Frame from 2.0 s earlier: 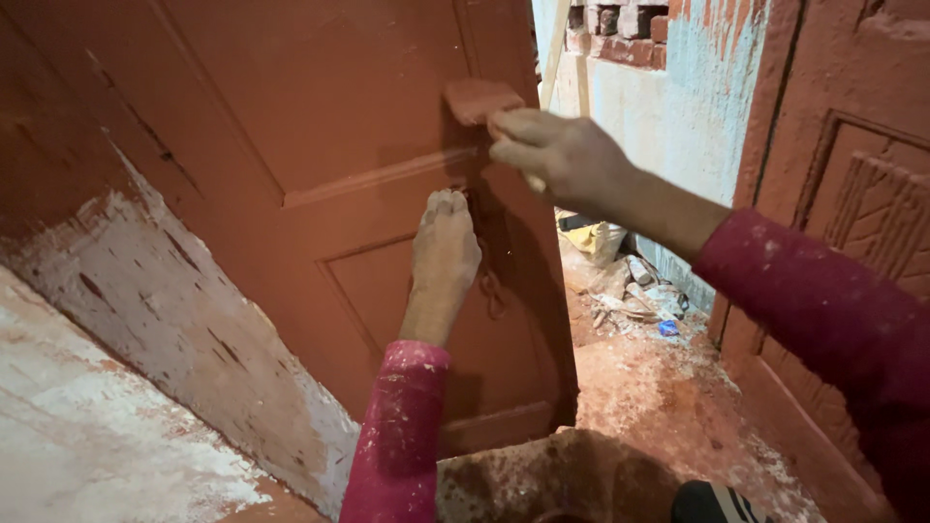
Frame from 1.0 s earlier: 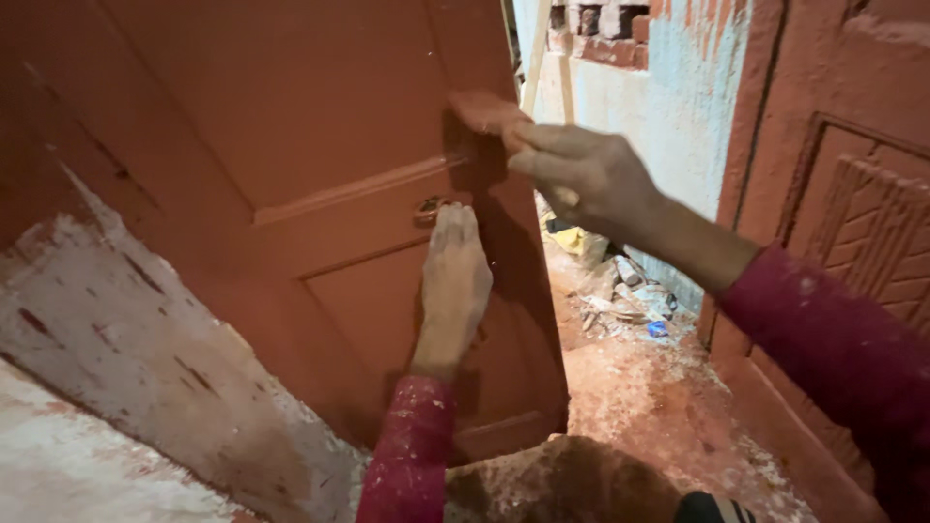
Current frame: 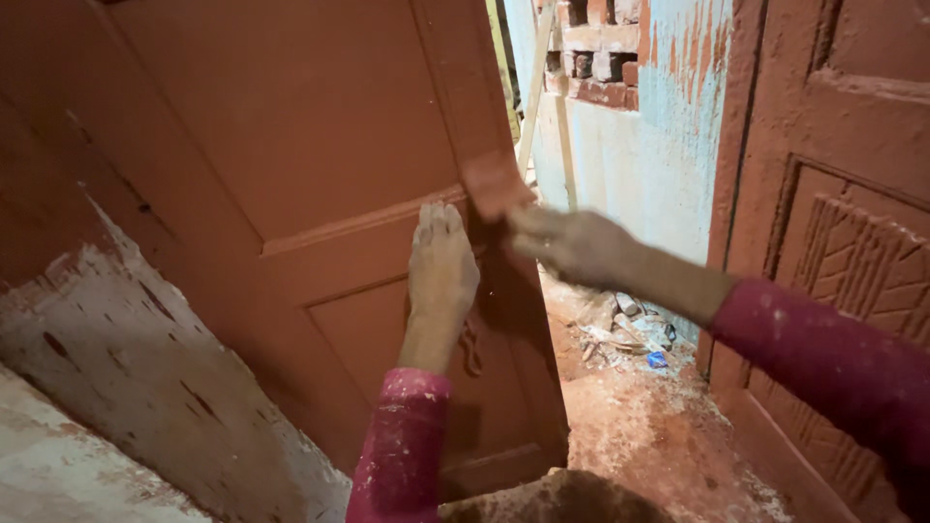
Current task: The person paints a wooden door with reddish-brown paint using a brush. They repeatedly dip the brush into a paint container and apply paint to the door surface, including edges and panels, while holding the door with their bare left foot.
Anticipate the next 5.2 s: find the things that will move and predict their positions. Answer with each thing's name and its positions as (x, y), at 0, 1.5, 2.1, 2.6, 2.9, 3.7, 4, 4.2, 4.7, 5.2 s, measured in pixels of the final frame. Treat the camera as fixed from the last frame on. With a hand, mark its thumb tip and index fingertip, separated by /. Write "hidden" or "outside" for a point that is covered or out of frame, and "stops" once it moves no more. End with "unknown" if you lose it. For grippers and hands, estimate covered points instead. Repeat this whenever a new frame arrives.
paintbrush: (498, 192) hidden hidden hidden (573, 389) outside (467, 144) outside outside outside
left hand: (456, 242)/(447, 202) (480, 340)/(473, 303) (487, 325)/(481, 289) (484, 290)/(480, 253) (464, 242)/(456, 207) (412, 118)/(400, 80) (401, 84)/(396, 45) (386, 30)/outside outside outside
right hand: (541, 240)/(526, 240) outside outside (564, 507)/(556, 509) (596, 405)/(582, 404) (525, 79)/(478, 38) (533, 175)/(496, 157) outside outside outside

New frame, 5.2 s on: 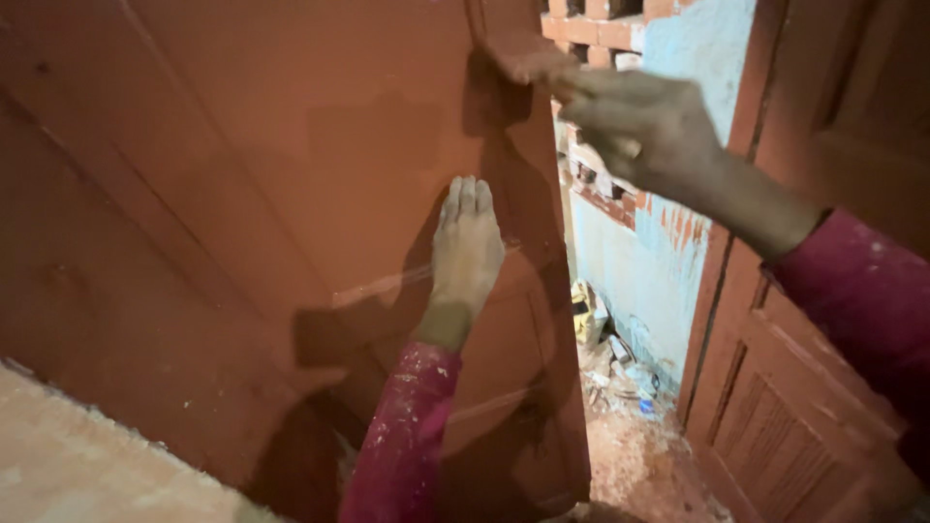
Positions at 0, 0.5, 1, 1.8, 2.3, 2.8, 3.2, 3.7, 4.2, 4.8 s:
paintbrush: (532, 65) (565, 195) (577, 77) (535, 94) (485, 82) (478, 255) (460, 59) (481, 257) (467, 138) (454, 196)
left hand: (482, 224)/(477, 183) (496, 200)/(489, 161) (496, 168)/(484, 129) (476, 178)/(466, 141) (455, 193)/(450, 157) (412, 204)/(405, 168) (420, 219)/(415, 184) (421, 227)/(412, 191) (422, 237)/(413, 197) (402, 246)/(395, 217)
right hand: (584, 127)/(568, 119) (590, 203)/(579, 197) (624, 91)/(611, 77) (584, 143)/(571, 142) (547, 102)/(524, 112) (539, 279)/(506, 270) (518, 122)/(499, 115) (530, 285)/(499, 281) (523, 230)/(501, 212) (508, 231)/(487, 225)

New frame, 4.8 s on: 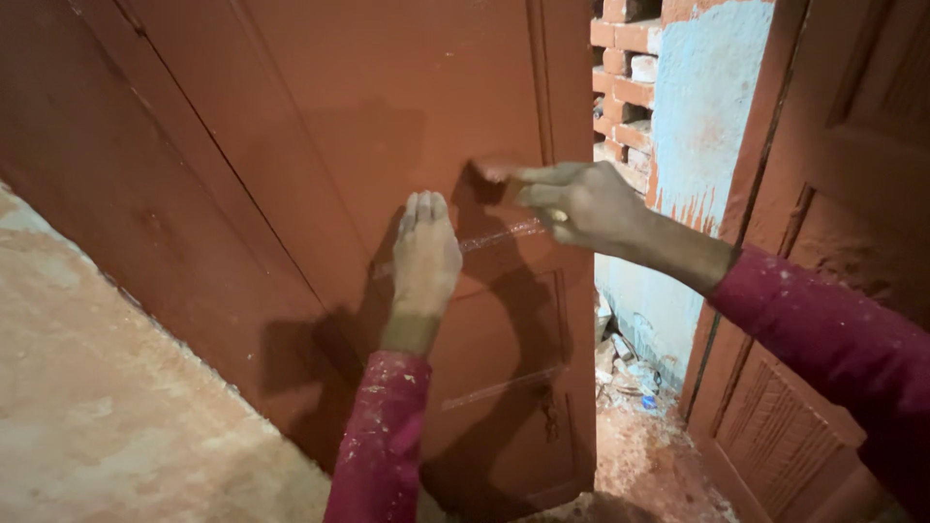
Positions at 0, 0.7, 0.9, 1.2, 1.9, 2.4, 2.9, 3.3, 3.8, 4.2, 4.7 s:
paintbrush: (498, 173) (441, 270) (407, 293) (475, 266) (459, 273) (445, 264) (386, 256) (422, 291) (416, 130) (485, 197) (526, 185)
left hand: (439, 224)/(432, 196) (376, 269)/(365, 234) (379, 280)/(356, 240) (388, 271)/(377, 228) (402, 293)/(388, 261) (365, 303)/(354, 271) (347, 291)/(336, 250) (362, 281)/(351, 233) (385, 252)/(378, 208) (441, 237)/(415, 185) (464, 214)/(460, 175)
right hand: (547, 208)/(528, 200) (458, 325)/(446, 306) (424, 345)/(411, 328) (505, 325)/(489, 302) (482, 319)/(462, 304) (452, 312)/(444, 301) (424, 308)/(404, 296) (462, 324)/(437, 316) (468, 195)/(440, 186) (525, 210)/(511, 220) (599, 232)/(562, 227)

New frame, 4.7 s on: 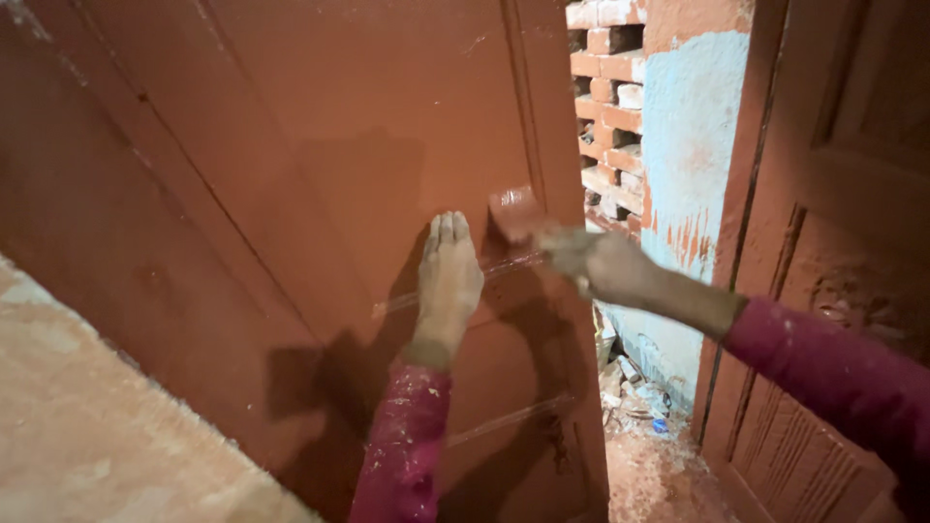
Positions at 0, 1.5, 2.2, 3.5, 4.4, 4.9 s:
paintbrush: (520, 218) (585, 188) (568, 201) (555, 295) (433, 353) (557, 303)
left hand: (460, 249)/(455, 212) (518, 229)/(510, 182) (506, 251)/(494, 215) (453, 345)/(433, 311) (382, 365)/(373, 353) (399, 360)/(394, 351)
right hand: (594, 262)/(557, 258) (627, 215)/(595, 200) (610, 261)/(593, 256) (564, 337)/(557, 333) (451, 398)/(446, 393) (558, 359)/(550, 350)

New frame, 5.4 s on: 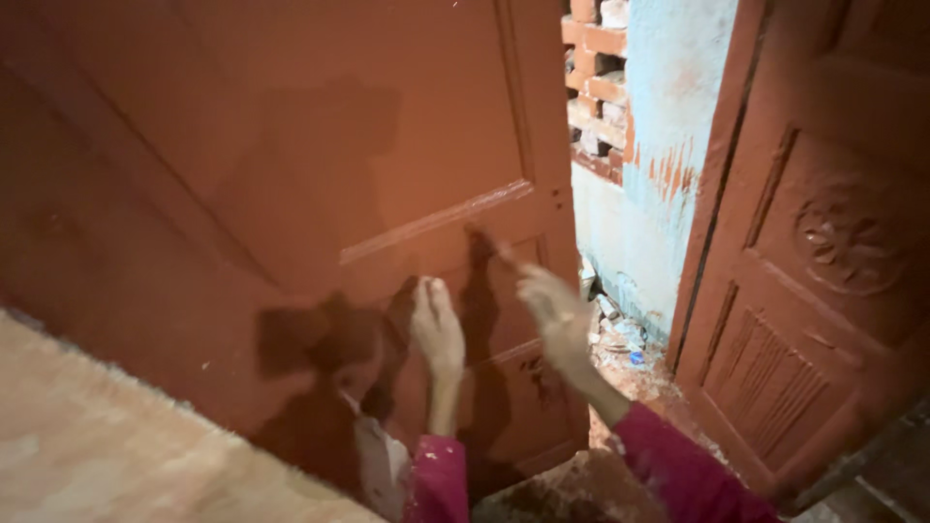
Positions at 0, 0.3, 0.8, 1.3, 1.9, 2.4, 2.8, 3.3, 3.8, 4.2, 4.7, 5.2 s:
paintbrush: (501, 251) (611, 209) (561, 242) (488, 269) (546, 261) (472, 292) (493, 284) (458, 301) (411, 347) (392, 346) (413, 395) (533, 289)
left hand: (432, 282)/(428, 276) (493, 258)/(483, 252) (478, 270)/(473, 266) (444, 285)/(442, 282) (415, 307)/(417, 301) (385, 325)/(389, 320) (382, 333)/(384, 325) (368, 343)/(372, 335) (362, 353)/(362, 348) (368, 372)/(356, 346) (368, 370)/(354, 341) (416, 348)/(396, 325)
right hand: (524, 294)/(521, 284) (619, 254)/(618, 241) (583, 283)/(576, 273) (510, 318)/(503, 307) (542, 303)/(537, 293) (490, 333)/(482, 322) (494, 322)/(488, 314) (466, 339)/(461, 330) (438, 410)/(412, 400) (423, 394)/(391, 385) (432, 422)/(405, 409) (525, 320)/(518, 310)

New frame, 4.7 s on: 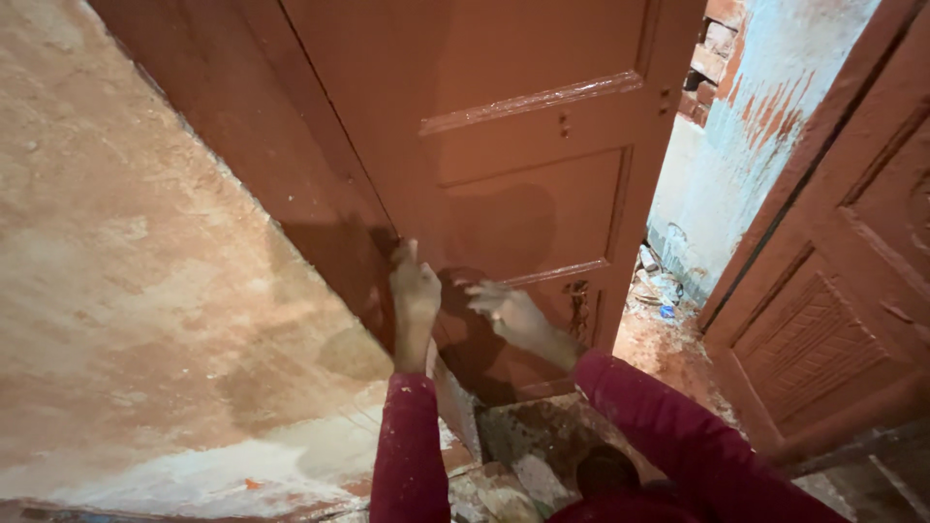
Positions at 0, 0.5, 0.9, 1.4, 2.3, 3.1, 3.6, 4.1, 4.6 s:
paintbrush: (465, 286) (611, 198) (529, 220) (633, 171) (663, 88) (661, 111) (659, 107) (675, 126) (650, 287)
reddish-brown door leaf with carved flower: (908, 211) (908, 211) (908, 211) (908, 211) (908, 211) (908, 211) (908, 211) (894, 216) (764, 138)
left hand: (421, 257)/(411, 228) (472, 244)/(454, 218) (478, 247)/(464, 219) (534, 222)/(519, 195) (605, 145)/(583, 106) (618, 134)/(603, 91) (609, 133)/(595, 88) (621, 115)/(613, 73) (575, 135)/(557, 98)
right hand: (479, 315)/(455, 298) (597, 228)/(589, 219) (538, 243)/(532, 236) (624, 210)/(620, 199) (704, 163)/(667, 157) (698, 181)/(670, 171) (702, 172)/(665, 155) (707, 190)/(683, 178) (706, 316)/(692, 315)

